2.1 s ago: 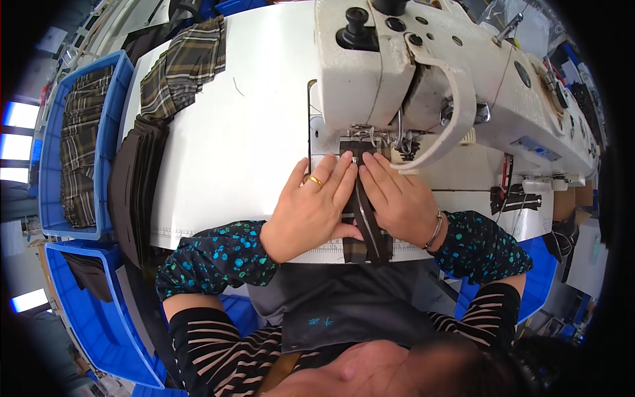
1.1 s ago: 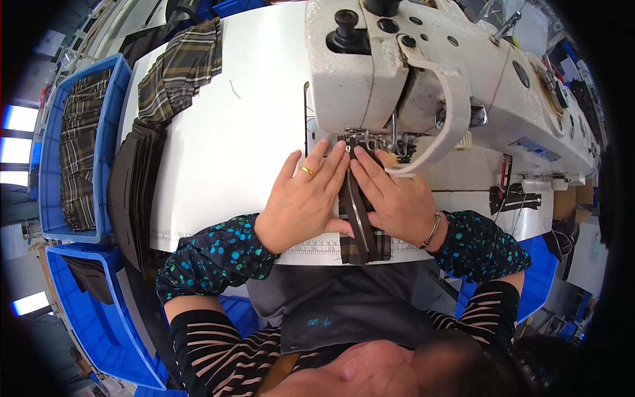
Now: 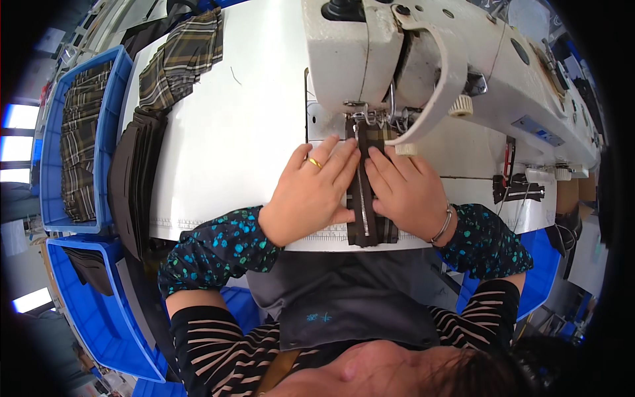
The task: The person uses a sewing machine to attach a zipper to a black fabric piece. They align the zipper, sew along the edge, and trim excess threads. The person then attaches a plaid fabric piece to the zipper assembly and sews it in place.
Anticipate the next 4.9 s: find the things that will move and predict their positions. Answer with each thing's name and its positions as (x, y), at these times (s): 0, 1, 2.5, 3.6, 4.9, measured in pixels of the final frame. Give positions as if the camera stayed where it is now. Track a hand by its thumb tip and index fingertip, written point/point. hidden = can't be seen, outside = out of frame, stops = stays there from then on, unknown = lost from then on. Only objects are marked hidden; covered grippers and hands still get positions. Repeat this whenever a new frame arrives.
plaid fabric piece: (372, 184) (379, 178) (385, 223) stops
black fabric panel with slit: (127, 187) (127, 187) (127, 187) (155, 187) (323, 212)
left hand: (349, 214)/(353, 155) (332, 236)/(351, 219) (338, 242)/(346, 217) (179, 201)/(172, 164) (338, 166)/(350, 129)
right hand: (377, 199)/(370, 166) (369, 248)/(361, 239) (363, 193)/(360, 144) (358, 193)/(359, 142) (358, 195)/(365, 152)

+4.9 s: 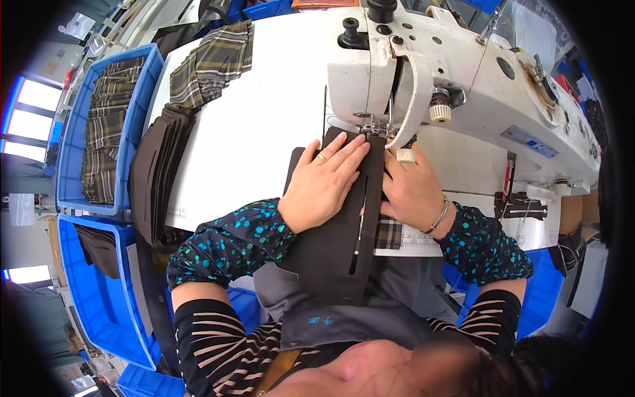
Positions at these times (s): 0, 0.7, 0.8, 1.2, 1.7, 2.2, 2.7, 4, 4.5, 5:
dark zipper with metal teeth: (362, 211) (362, 211) (362, 211) (362, 211) (362, 211) (362, 211) (361, 189) (366, 188) stops
plaid fabric piece: (389, 230) (389, 230) (389, 230) (389, 230) (389, 230) (389, 230) (390, 222) (395, 210) (394, 214) (395, 190)
black fabric panel with slit: (332, 216) (331, 206) (332, 199) (332, 189) (333, 190) (335, 190) (333, 190) (335, 185) stops
left hand: (349, 177)/(363, 143) (350, 160)/(355, 133) (349, 150)/(352, 128) (346, 158)/(348, 139) (349, 175)/(359, 150) (348, 175)/(361, 150) (350, 174)/(361, 148) (356, 169)/(361, 143) (356, 241)/(362, 205) (334, 244)/(351, 227)
right hand: (367, 206)/(375, 165) (371, 210)/(373, 165) (371, 209)/(370, 162) (374, 211)/(370, 161) (372, 214)/(372, 163) (371, 213)/(372, 167) (380, 202)/(379, 170) (371, 187)/(371, 146) (384, 195)/(385, 165) (375, 257)/(370, 243)

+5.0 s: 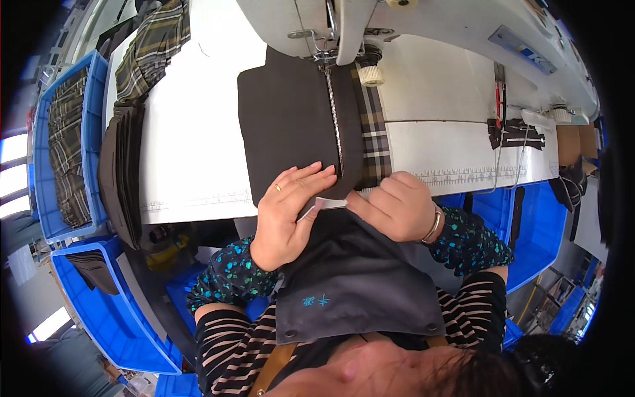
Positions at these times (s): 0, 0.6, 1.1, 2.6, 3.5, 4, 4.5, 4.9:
dark zipper with metal teeth: (335, 127) (335, 128) (337, 127) (335, 130) (332, 124) (323, 116) (326, 116) (341, 119)
plaid fabric piece: (373, 129) (374, 129) (375, 127) (372, 134) (366, 107) (351, 98) (355, 101) (373, 112)
left hand: (316, 201)/(331, 178) (316, 193)/(327, 177) (315, 193)/(326, 178) (330, 213)/(344, 191) (334, 205)/(334, 177) (325, 194)/(331, 172) (322, 190)/(332, 171) (317, 176)/(327, 149)
right hand: (365, 207)/(355, 192) (367, 204)/(351, 185) (370, 202)/(358, 185) (357, 210)/(373, 214) (333, 182)/(351, 181) (322, 175)/(332, 166) (325, 177)/(330, 163) (348, 197)/(348, 172)

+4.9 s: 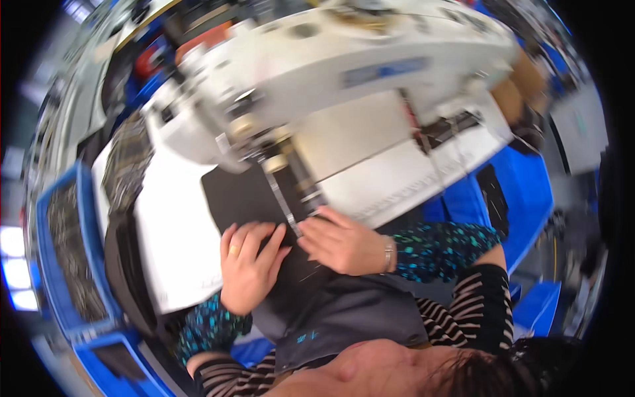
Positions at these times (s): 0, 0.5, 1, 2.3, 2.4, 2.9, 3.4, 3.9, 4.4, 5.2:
dark zipper with metal teeth: (282, 200) (276, 203) (274, 211) stops
plaid fabric piece: (306, 184) (302, 192) (300, 198) stops
left hand: (283, 251)/(281, 227) (286, 222)/(264, 180) (292, 223)/(265, 179) (300, 220)/(270, 176) stops
right hand: (316, 258)/(306, 239) (320, 265)/(311, 245) (355, 238)/(343, 216) (536, 55)/(525, 48) (529, 39)/(520, 34) (532, 38)/(526, 32) (537, 43)/(527, 37) (538, 45)/(527, 39) (534, 44)/(524, 39) (530, 54)/(524, 47)

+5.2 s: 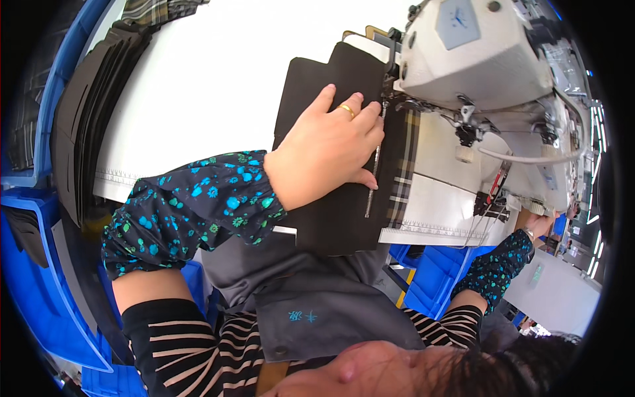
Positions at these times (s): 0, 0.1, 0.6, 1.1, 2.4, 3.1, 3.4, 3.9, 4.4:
dark zipper with metal teeth: (377, 163) (377, 163) (377, 163) (376, 161) (381, 160) (381, 150) (381, 147) (381, 129) (382, 120)
plaid fabric piece: (406, 169) (406, 169) (406, 169) (400, 193) (404, 195) (403, 191) (403, 189) (394, 203) hidden
black fabric panel with slit: (336, 151) (336, 151) (336, 151) (338, 151) (344, 150) (344, 142) (345, 138) (343, 127) (347, 114)
left hand: (366, 176)/(378, 119) (364, 176)/(377, 119) (358, 177)/(368, 116) (354, 180)/(369, 116) (356, 180)/(368, 117) (357, 170)/(372, 109) (358, 167)/(369, 110) (345, 190)/(359, 132) (352, 163)/(362, 107)
right hand: (554, 209)/(555, 201) (550, 208)/(552, 200) (395, 167)/(409, 143) (368, 158)/(380, 128) (373, 166)/(385, 141) (370, 158)/(383, 137) (374, 146)/(390, 127) (360, 190)/(377, 139) (363, 165)/(380, 134)

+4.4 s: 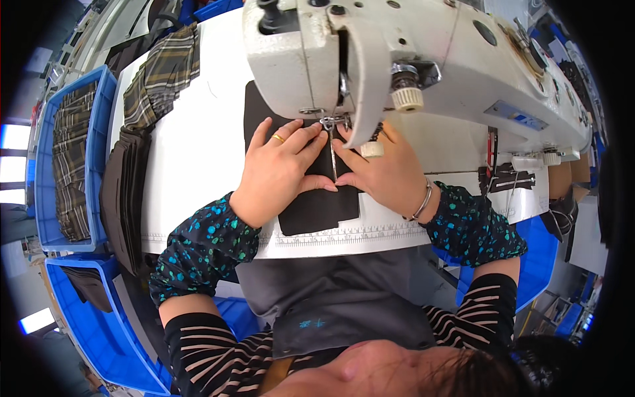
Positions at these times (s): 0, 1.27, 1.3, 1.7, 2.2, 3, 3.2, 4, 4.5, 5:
black fabric panel with slit: (303, 149) (299, 146) (299, 146) (299, 146) (299, 145) (299, 140) (299, 139) stops
left hand: (329, 187)/(320, 136) (328, 180)/(318, 130) (328, 180)/(318, 130) (325, 180)/(318, 130) (326, 178)/(317, 128) (319, 179)/(317, 143) (317, 178)/(323, 147) (303, 205)/(324, 159) (313, 171)/(318, 154) (311, 190)/(330, 167)
right hand: (343, 185)/(347, 152) (342, 179)/(341, 144) (342, 179)/(341, 145) (341, 178)/(346, 149) (341, 177)/(349, 156) (345, 184)/(342, 161) (345, 186)/(341, 164) (351, 176)/(358, 167) (354, 186)/(355, 184) (354, 190)/(360, 191)

